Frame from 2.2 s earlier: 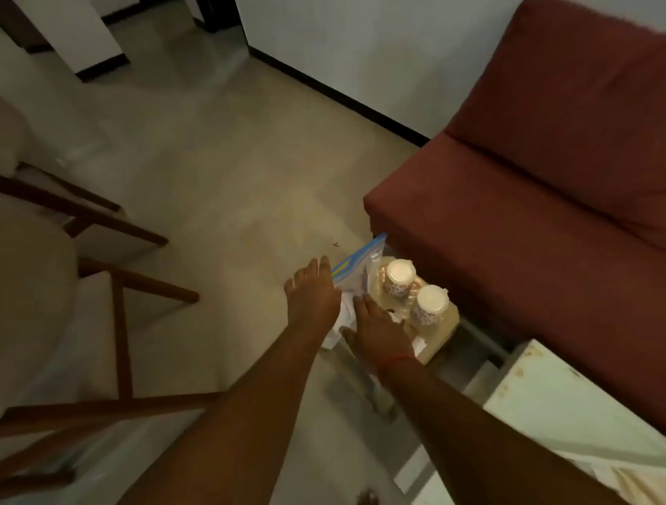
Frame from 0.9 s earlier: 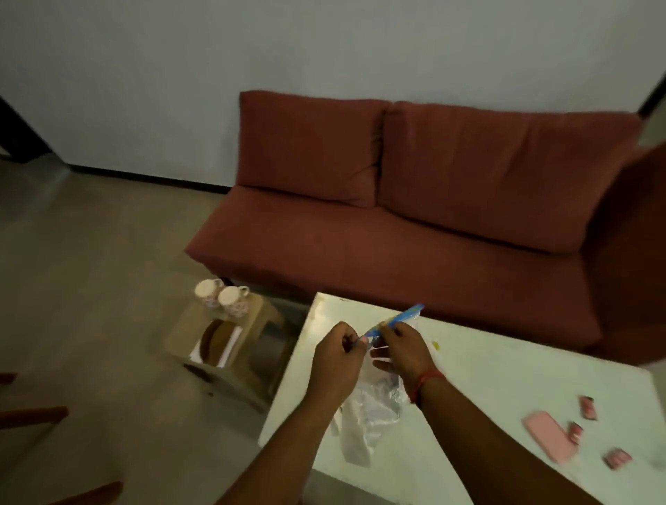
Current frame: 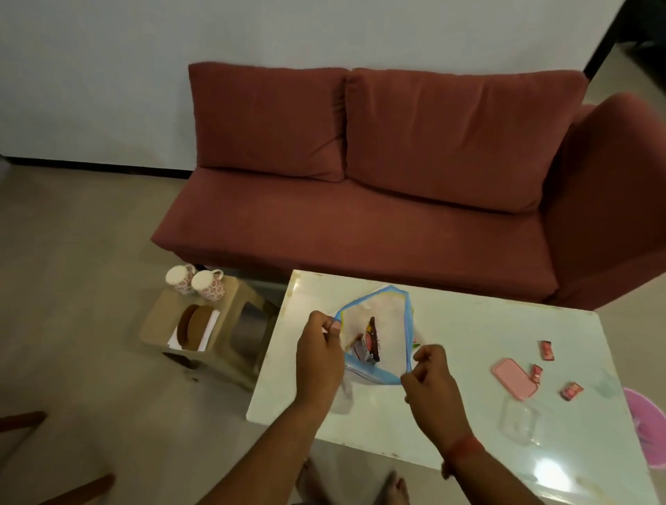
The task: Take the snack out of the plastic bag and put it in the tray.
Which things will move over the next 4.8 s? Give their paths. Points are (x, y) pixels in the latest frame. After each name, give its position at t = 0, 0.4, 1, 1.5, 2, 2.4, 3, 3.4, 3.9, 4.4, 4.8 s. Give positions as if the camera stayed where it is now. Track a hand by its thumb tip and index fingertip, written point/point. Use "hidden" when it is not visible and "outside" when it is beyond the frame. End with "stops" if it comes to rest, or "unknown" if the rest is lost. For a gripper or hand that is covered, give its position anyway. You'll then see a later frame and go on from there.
clear zip bag with blue seal: (375, 342) (375, 362) (307, 374) (277, 351) (309, 353) (324, 359) (358, 352) (383, 379) (473, 458) outside outside
black salted peanuts packet: (360, 348) (355, 363) (340, 369) (327, 375) (391, 320) (364, 338) hidden hidden hidden hidden hidden
red and yellow aloo bhujia packet: (373, 338) (359, 340) (338, 341) (321, 343) (394, 293) (383, 323) stops
left hand: (338, 316)/(335, 327) (341, 332)/(343, 328) (293, 325)/(295, 323) (265, 313)/(266, 318) (276, 342)/(277, 346) (281, 364)/(284, 361) (319, 322)/(320, 329) (342, 347)/(353, 329) (412, 379)/(433, 379) (584, 414)/(635, 428) (665, 392)/outside
right hand: (407, 379)/(412, 363) (363, 363)/(347, 348) (314, 365)/(316, 358) (309, 382)/(293, 348) (381, 312)/(377, 304) (367, 333)/(369, 328) (376, 371)/(371, 351) (432, 356)/(448, 382) (530, 465)/(514, 430) outside outside

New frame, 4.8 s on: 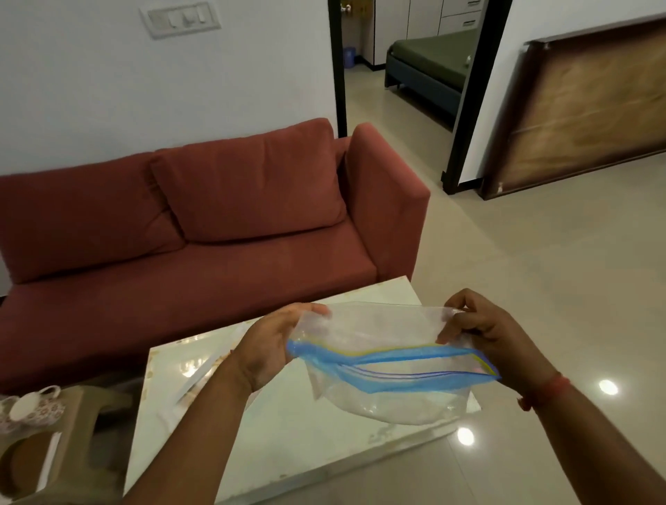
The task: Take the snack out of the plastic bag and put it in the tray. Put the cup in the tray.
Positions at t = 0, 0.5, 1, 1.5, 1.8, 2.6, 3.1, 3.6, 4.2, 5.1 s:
clear zip bag with blue seal: (390, 364) (373, 348) (352, 327) (337, 341) (341, 339) (444, 329) (467, 332) (459, 340) (459, 340) hidden
left hand: (301, 313)/(326, 316) (354, 304)/(388, 291) (341, 305)/(336, 302) (299, 298)/(304, 297) (295, 278)/(320, 280) (425, 317)/(414, 304) (426, 338)/(423, 334) (399, 349)/(400, 341) (243, 391)/(238, 389) (215, 403)/(219, 407)
right hand: (454, 335)/(437, 347) (384, 343)/(375, 312) (362, 309)/(359, 298) (381, 327)/(349, 313) (382, 318)/(353, 323) (477, 340)/(467, 322) (478, 343)/(472, 326) (472, 357)/(466, 344) (308, 372)/(311, 353) (226, 392)/(233, 381)

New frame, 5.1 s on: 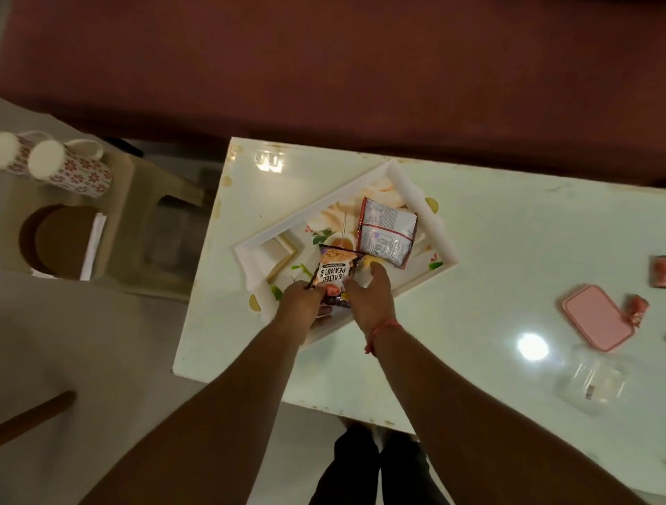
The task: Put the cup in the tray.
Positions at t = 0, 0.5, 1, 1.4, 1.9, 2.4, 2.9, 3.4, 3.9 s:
black salted peanuts packet: (334, 274) (416, 258) (432, 248) (435, 251) (433, 231) stops
red and yellow aloo bhujia packet: (386, 231) (386, 231) (387, 225) (369, 232) (366, 227) (393, 229) (390, 227) (410, 185) (408, 190)
left hand: (323, 286)/(326, 291) (383, 309)/(388, 315) (380, 237)/(358, 233) (356, 240)/(344, 243) (349, 239)/(345, 234) (375, 258)/(358, 230) (356, 230)/(346, 233) (387, 214)/(390, 206) (398, 221)/(399, 213)
right hand: (347, 281)/(359, 264) (430, 253)/(447, 216) (440, 238)/(451, 209) (443, 226)/(446, 212) (434, 204)/(439, 185) (398, 235)/(411, 202) (402, 229)/(417, 217) (421, 164)/(424, 164) (422, 174)/(428, 173)

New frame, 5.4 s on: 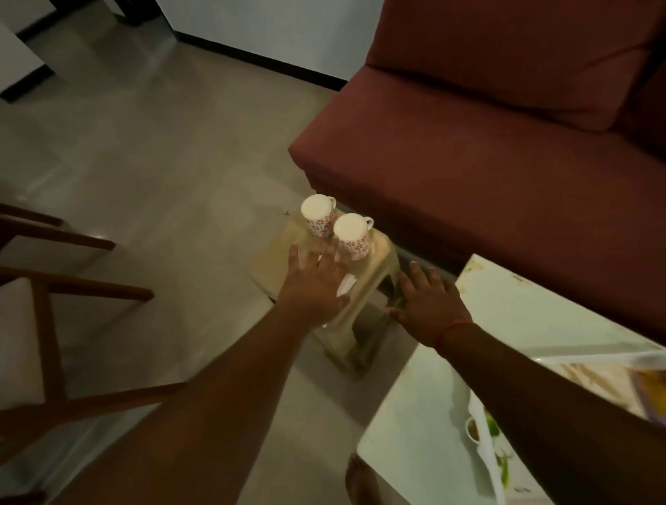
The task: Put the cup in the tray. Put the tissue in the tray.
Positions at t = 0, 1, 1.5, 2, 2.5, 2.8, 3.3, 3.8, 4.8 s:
white floral mug: (318, 213) (334, 207) (466, 254) (640, 399) (627, 403) (614, 395) (601, 392) (585, 389) (585, 389)
white floral mug: (353, 235) (351, 230) (522, 330) (617, 454) (600, 462) (598, 460) (596, 457) (607, 463) (612, 467)
left hand: (354, 289)/(347, 248) (332, 224)/(339, 195) (448, 277)/(479, 242) (617, 415)/outside (608, 420)/(654, 400) (601, 415)/(649, 395) (593, 415)/(645, 396) (592, 420)/(632, 376) (300, 274)/(289, 263)
right hand: (387, 305)/(398, 267) (346, 242)/(349, 210) (509, 344)/(540, 309) (626, 476)/(660, 439) (622, 488)/(662, 453) (613, 483)/(659, 452) (610, 484)/(652, 448) (613, 493)/outside (319, 295)/(333, 288)

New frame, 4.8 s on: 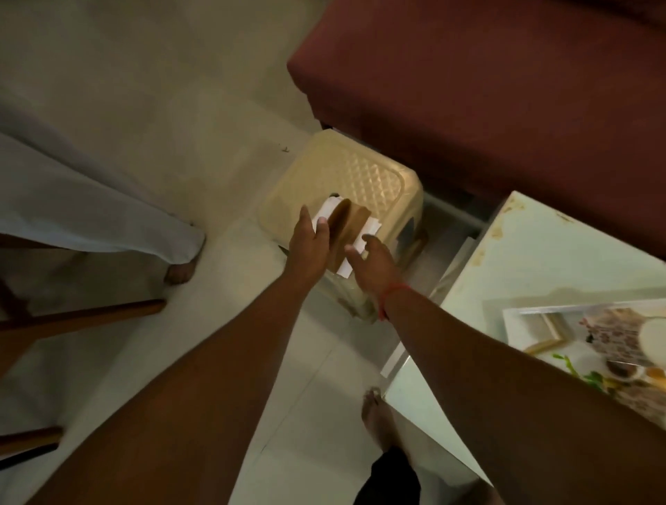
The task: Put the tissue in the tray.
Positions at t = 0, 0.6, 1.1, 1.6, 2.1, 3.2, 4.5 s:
wooden napkin holder: (344, 231) (350, 221) (512, 320) (574, 373) (563, 370) stops
white paper tissues: (354, 242) (354, 242) (354, 242) (354, 242) (354, 242) (340, 234) (484, 367)
left hand: (322, 219)/(306, 207) (324, 213)/(343, 213) (520, 331)/(512, 314) (599, 384)/(628, 390) (588, 382)/(585, 371) (312, 240)/(287, 242) (474, 353)/(467, 355)
right hand: (347, 245)/(360, 235) (339, 228)/(344, 210) (532, 344)/(544, 320) (602, 402)/(614, 385) (595, 413)/(617, 375) (356, 264)/(367, 262) (519, 375)/(514, 360)

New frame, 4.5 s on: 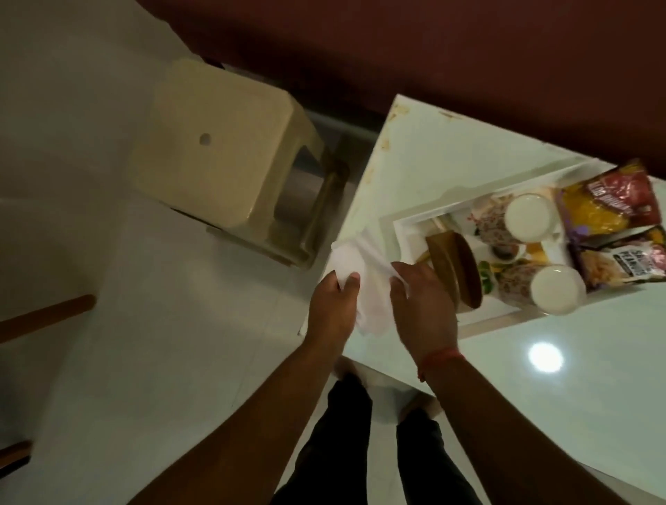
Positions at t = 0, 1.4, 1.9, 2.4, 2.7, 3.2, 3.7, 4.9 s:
black salted peanuts packet: (624, 261) (624, 261) (624, 261) (624, 261) (624, 261) (624, 261) (624, 261) outside
red and yellow aloo bhujia packet: (611, 203) (611, 203) (611, 203) (611, 203) (611, 203) (611, 203) (611, 203) outside
white floral mug: (517, 219) (517, 219) (517, 219) (517, 219) (517, 219) (517, 219) (517, 219) (623, 253)
white floral mug: (543, 287) (543, 287) (543, 287) (543, 287) (543, 287) (543, 287) (543, 287) (590, 320)
wooden napkin holder: (454, 270) (454, 270) (454, 270) (454, 270) (454, 270) (454, 270) (454, 270) (529, 265)
white paper tissues: (366, 281) (463, 268) (460, 274) (460, 271) (460, 271) (460, 271) (460, 271) (542, 266)
white printed serving tray: (508, 253) (508, 253) (508, 253) (508, 253) (508, 253) (508, 253) (492, 244) (561, 280)
left hand: (354, 270)/(353, 274) (462, 230)/(465, 213) (451, 229)/(448, 220) (456, 204)/(424, 208) (393, 233)/(370, 238) (398, 267)/(382, 274) (403, 266)/(420, 275) (505, 221)/(491, 241)
right hand: (394, 280)/(391, 267) (476, 312)/(478, 304) (478, 319)/(480, 308) (463, 320)/(492, 307) (521, 351)/(548, 335) outside outside/(645, 232) outside

